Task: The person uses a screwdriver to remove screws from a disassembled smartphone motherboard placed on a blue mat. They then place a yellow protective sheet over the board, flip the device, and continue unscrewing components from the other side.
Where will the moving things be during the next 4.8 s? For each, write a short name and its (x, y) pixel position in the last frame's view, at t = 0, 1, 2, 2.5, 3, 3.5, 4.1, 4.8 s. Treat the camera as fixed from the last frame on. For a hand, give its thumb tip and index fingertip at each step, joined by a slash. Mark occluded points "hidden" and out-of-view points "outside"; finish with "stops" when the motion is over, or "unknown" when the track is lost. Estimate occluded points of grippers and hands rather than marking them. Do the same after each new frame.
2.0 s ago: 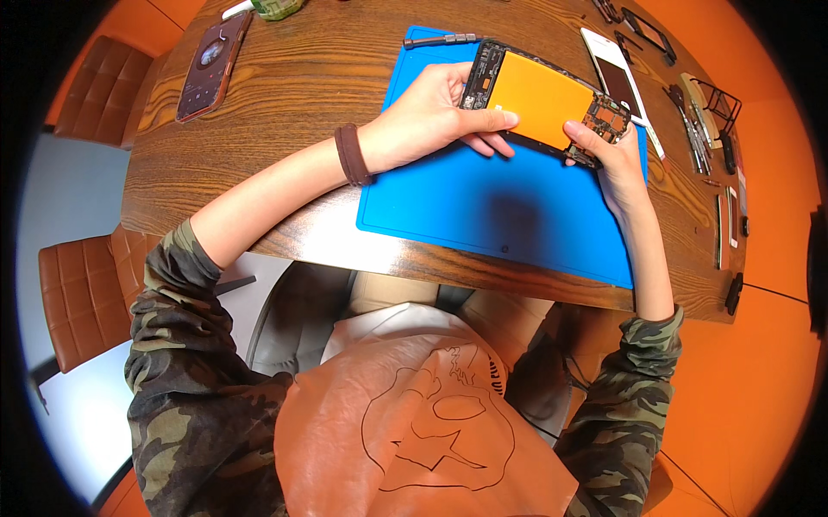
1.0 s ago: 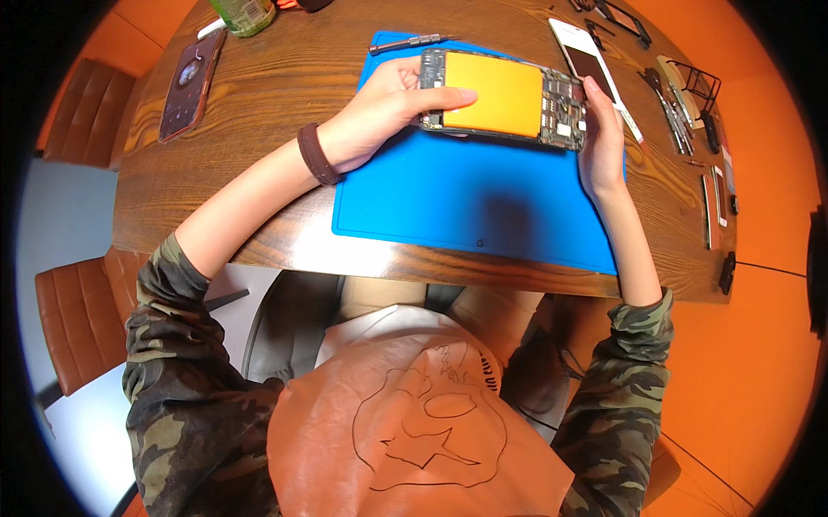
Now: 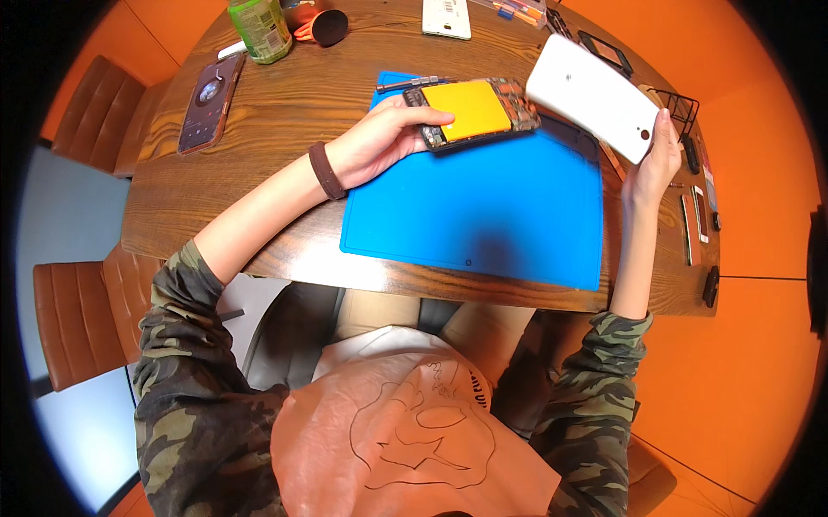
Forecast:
white phone back cover with logo: (593, 97) (487, 136) (481, 132) (472, 112) (476, 119) (487, 112) (518, 48) (524, 45)
left hand: (450, 111)/(467, 98) (467, 136)/(479, 125) (447, 106)/(461, 111) (433, 92)/(451, 96) (426, 82)/(451, 92) (448, 103)/(467, 116) (469, 147)/(486, 159) (460, 129)/(478, 139)
right hand: (667, 114)/(643, 108) (547, 101)/(531, 103) (534, 102)/(508, 115) (530, 106)/(555, 159) (538, 103)/(559, 156) (514, 109)/(495, 107) (513, 18)/(534, 21) (445, 31)/(473, 18)

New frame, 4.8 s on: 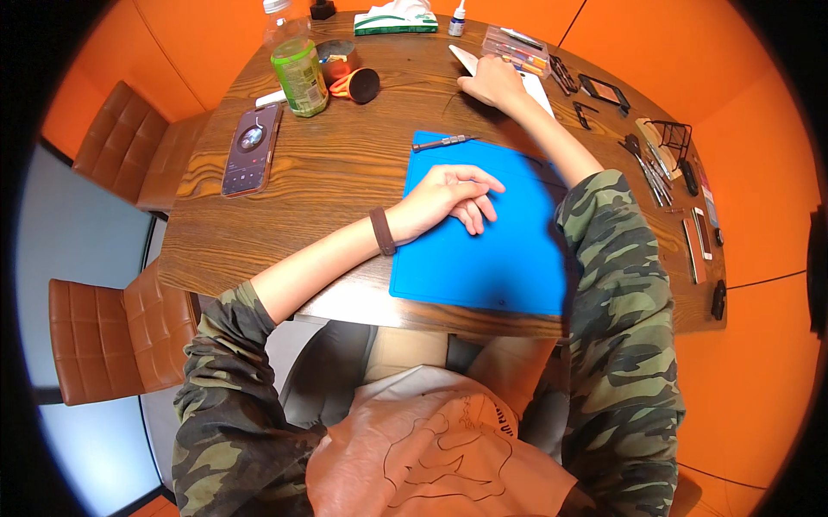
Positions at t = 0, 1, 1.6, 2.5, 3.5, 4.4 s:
white phone back cover with barcode label: (464, 59) (511, 171) (566, 141) (581, 139) stops
opened smartphone with black battery: hidden (487, 202) (487, 199) (480, 184) stops
flat golden-yellow battery with printed text: hidden (487, 199) (488, 217) (482, 224) (564, 159) (551, 163)
left hand: (485, 184)/(501, 191) (461, 145)/(492, 167) (472, 154)/(498, 168) (468, 145)/(495, 156) (459, 138)/(486, 154) (459, 139)/(487, 156)
right hand: (461, 85)/(484, 70) (521, 201)/(512, 160) (564, 151)/(588, 133) (479, 248)/(481, 205) (565, 152)/(567, 146) (532, 180)/(553, 147)

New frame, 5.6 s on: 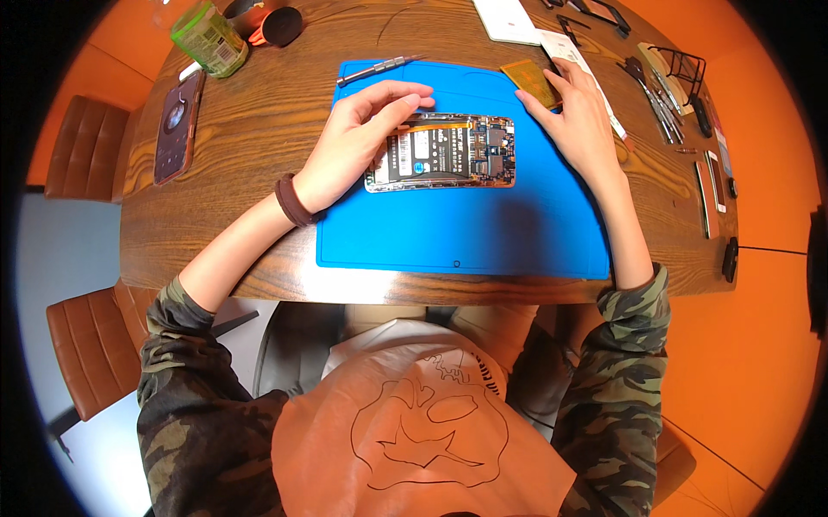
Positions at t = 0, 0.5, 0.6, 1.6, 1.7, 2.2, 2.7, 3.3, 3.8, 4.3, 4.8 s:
opened smartphone with black battery: (440, 153) (459, 161) stops
flat golden-yellow battery with printed text: (530, 84) (548, 69) (555, 68) (586, 72) (585, 73) (586, 74) (592, 76) (654, 128) (654, 128) hidden hidden
metal precision screwdriver: (374, 70) (374, 70) (374, 70) (374, 70) (374, 70) (374, 70) (419, 75) (481, 105) (592, 70) (573, 86) (592, 86)
left hand: (412, 99)/(431, 91) (417, 106)/(437, 103) (419, 106)/(439, 105) (400, 80)/(423, 86) (383, 65)/(403, 65) (400, 91)/(400, 58) (401, 82)/(394, 73) (451, 117)/(456, 93) (471, 197)/(510, 168) (480, 209)/(527, 173) (456, 221)/(500, 181)
right hand: (521, 96)/(550, 68) (555, 77)/(562, 67) (563, 77)/(568, 69) (591, 77)/(599, 80) (586, 78)/(595, 79) (590, 78)/(596, 79) (593, 79)/(597, 76) (494, 109)/(492, 90) (570, 82)/(565, 70) (543, 94)/(531, 102) (566, 87)/(551, 106)

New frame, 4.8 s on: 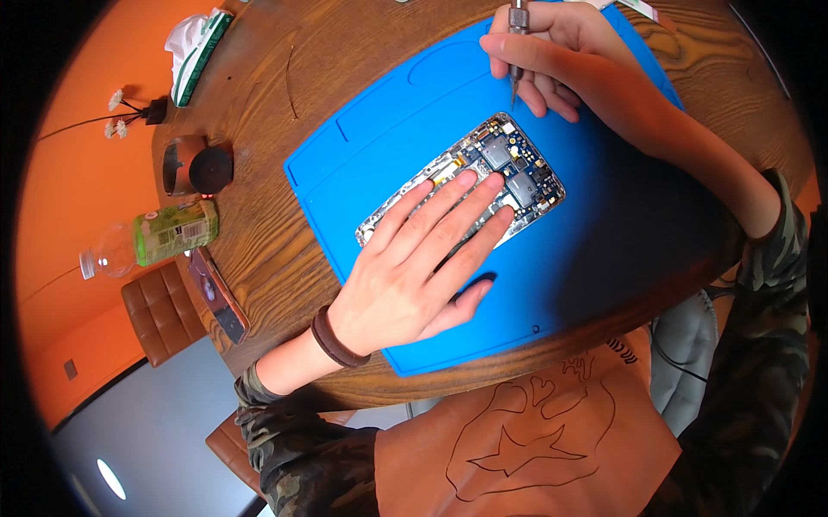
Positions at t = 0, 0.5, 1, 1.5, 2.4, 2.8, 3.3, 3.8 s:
metal precision screwdriver: (517, 23) (491, 50) (516, 53) (538, 51) (551, 48) (582, 66) (580, 71) (567, 58)
left hand: (477, 278)/(504, 214) (458, 287)/(454, 248) (468, 275)/(466, 244) unknown
right hand: (496, 40)/(505, 77) (469, 61)/(485, 95) (487, 87)/(521, 108) (509, 80)/(539, 103) (525, 99)/(497, 49) (514, 109)/(493, 80) (538, 69)/(503, 59) (522, 96)/(495, 58)

